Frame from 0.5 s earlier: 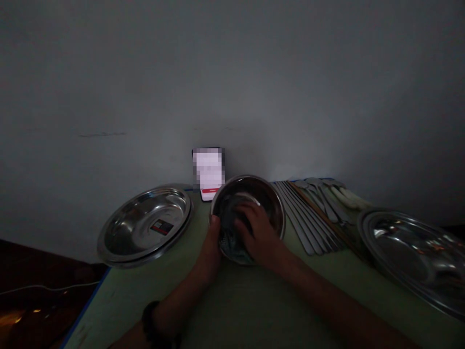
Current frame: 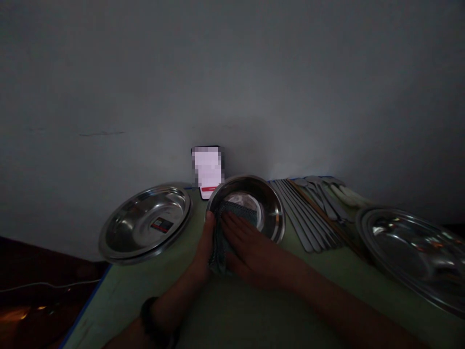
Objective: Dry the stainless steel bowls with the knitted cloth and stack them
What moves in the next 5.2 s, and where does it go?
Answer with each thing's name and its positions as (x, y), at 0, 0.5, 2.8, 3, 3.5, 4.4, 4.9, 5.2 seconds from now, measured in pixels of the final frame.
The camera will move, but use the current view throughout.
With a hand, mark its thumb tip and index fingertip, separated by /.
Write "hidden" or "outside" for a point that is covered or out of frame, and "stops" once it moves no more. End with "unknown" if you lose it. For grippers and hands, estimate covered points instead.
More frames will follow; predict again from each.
small stainless steel bowl with round yellow sticker: (246, 216) (245, 215) (242, 214) (239, 212) (237, 209) (233, 204) (253, 217) (261, 231)
blue-green knitted cloth: (227, 233) (242, 237) (249, 254) (249, 248) (257, 205) (261, 206) (277, 203) (282, 204)
right hand: (223, 259)/(219, 222) (233, 263)/(242, 228) (246, 252)/(248, 261) (254, 252)/(233, 247) (259, 208)/(266, 201) (256, 209)/(268, 180) (277, 196)/(273, 191) (281, 194)/(279, 193)

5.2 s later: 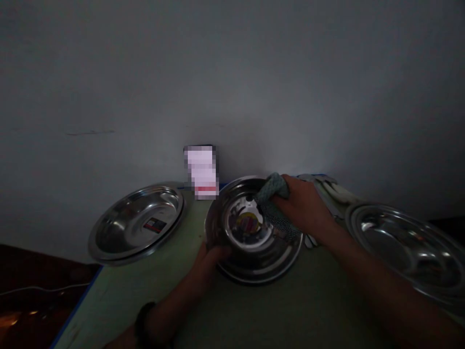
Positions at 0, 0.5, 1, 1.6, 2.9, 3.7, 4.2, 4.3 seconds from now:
small stainless steel bowl with round yellow sticker: (254, 229) (235, 207) (242, 200) (252, 218) (252, 229) (240, 206) (260, 238) (257, 234)
blue-green knitted cloth: (274, 202) (265, 206) (280, 189) (280, 197) (275, 202) (272, 204) (278, 206) (276, 204)
left hand: (229, 244)/(232, 228) (230, 235)/(228, 224) (228, 230)/(212, 206) (234, 238)/(222, 209) (229, 241)/(232, 224) (234, 237)/(227, 217) (236, 257)/(246, 240) (233, 241)/(240, 228)
right hand: (272, 192)/(271, 191) (264, 195)/(260, 190) (275, 181)/(271, 180) (274, 188)/(271, 188) (271, 192)/(270, 192) (269, 186)/(265, 188) (272, 198)/(269, 198) (270, 192)/(270, 196)

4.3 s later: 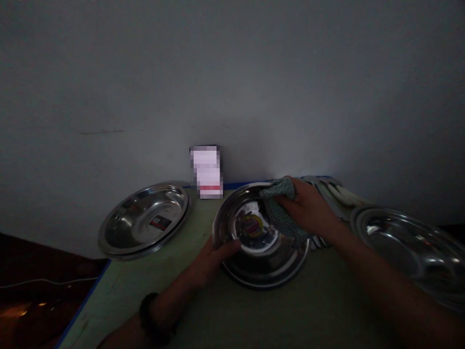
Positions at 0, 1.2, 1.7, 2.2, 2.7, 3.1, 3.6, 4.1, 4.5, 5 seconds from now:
small stainless steel bowl with round yellow sticker: (260, 234) (263, 240) (239, 209) (242, 213) (245, 217) (267, 247) (260, 232) (248, 216) (263, 243) (250, 223)
blue-green knitted cloth: (280, 205) (282, 211) (270, 210) (280, 202) (275, 207) (281, 210) (283, 207) (281, 207) (284, 215) (280, 212)
left hand: (237, 239)/(243, 227) (233, 255)/(242, 237) (236, 234)/(198, 195) unknown
right hand: (274, 193)/(274, 196) (274, 196)/(270, 195) (272, 189)/(267, 191) (274, 187)/(273, 191) (274, 187)/(277, 189) (275, 200)/(274, 195) (276, 194)/(280, 191) (275, 184)/(284, 185) (271, 200)/(281, 194) (270, 193)/(279, 191)

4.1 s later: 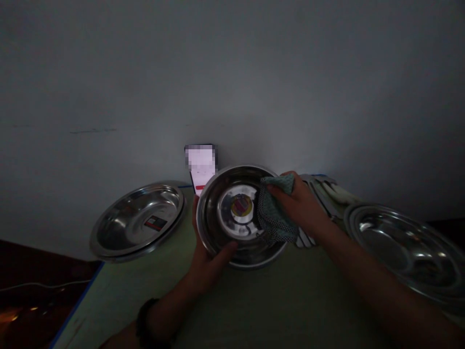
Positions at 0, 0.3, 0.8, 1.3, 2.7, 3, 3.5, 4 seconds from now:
small stainless steel bowl with round yellow sticker: (243, 215) (259, 241) (246, 222) (242, 220) hidden (245, 226) stops
blue-green knitted cloth: (277, 206) (280, 213) (275, 211) (270, 212) (271, 210) (286, 190) (275, 187) (279, 183)
left hand: (235, 238)/(199, 195) (234, 254)/(227, 201) (232, 245)/(232, 222) (234, 239)/(198, 194) unknown
right hand: (271, 183)/(279, 184) (267, 199)/(276, 193) (265, 192)/(275, 190) (265, 189)/(274, 190) (261, 190)/(276, 184) (284, 170)/(274, 181) (273, 181)/(267, 185) (276, 177)/(269, 181)

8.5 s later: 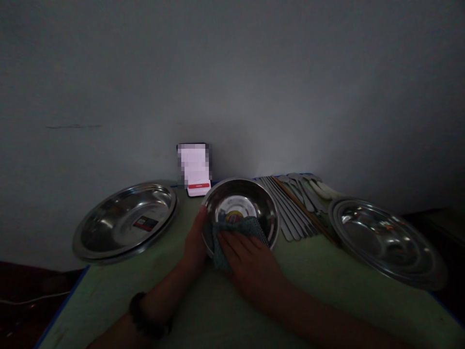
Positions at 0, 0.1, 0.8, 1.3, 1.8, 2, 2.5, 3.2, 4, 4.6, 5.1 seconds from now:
small stainless steel bowl with round yellow sticker: (240, 219) (240, 218) (248, 214) (268, 219) (284, 222) (263, 219) (252, 167) (227, 193) (227, 143) (231, 130) (256, 148)
blue-green knitted cloth: (236, 236) (238, 234) (262, 187) (306, 139) (291, 178) (275, 175) (320, 134) (318, 164) (257, 162) (252, 154) (274, 152)
left hand: (206, 205)/(220, 205) (206, 207)/(208, 195) (242, 176)/(219, 210) unknown
right hand: (224, 263)/(219, 236) (233, 256)/(220, 239) (242, 209)/(254, 215) (285, 139)/(275, 168) (275, 180)/(283, 195) (255, 179)/(265, 195) (314, 111)/(301, 146) (308, 197)/(290, 191) (266, 165)/(256, 176) (258, 155)/(266, 150) (277, 148)/(273, 152)

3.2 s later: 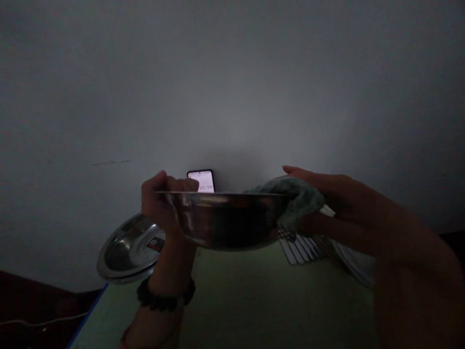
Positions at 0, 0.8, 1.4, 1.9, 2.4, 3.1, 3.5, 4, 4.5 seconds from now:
small stainless steel bowl with round yellow sticker: (227, 218) (228, 174) (229, 166) (252, 178) (251, 219) (235, 195) (239, 198) (255, 225) (258, 191)
blue-green knitted cloth: (292, 199) (251, 191) (252, 179) (273, 176) (265, 184) (265, 175) (263, 177) (264, 186) (279, 172)
left hand: (165, 169)/(169, 203) (210, 180)/(204, 168) (227, 188)/(196, 162) (245, 199)/(231, 153) (224, 206)/(229, 174) (209, 194)/(208, 153) (216, 198)/(214, 153) (227, 190)/(235, 161) (243, 190)/(219, 155)
right hand: (285, 226)/(272, 220) (259, 193)/(252, 202) (256, 180)/(264, 175) (275, 173)/(272, 175) (266, 179)/(265, 181) (275, 170)/(274, 163) (264, 177)/(267, 170) (266, 176)/(270, 181) (282, 167)/(285, 163)

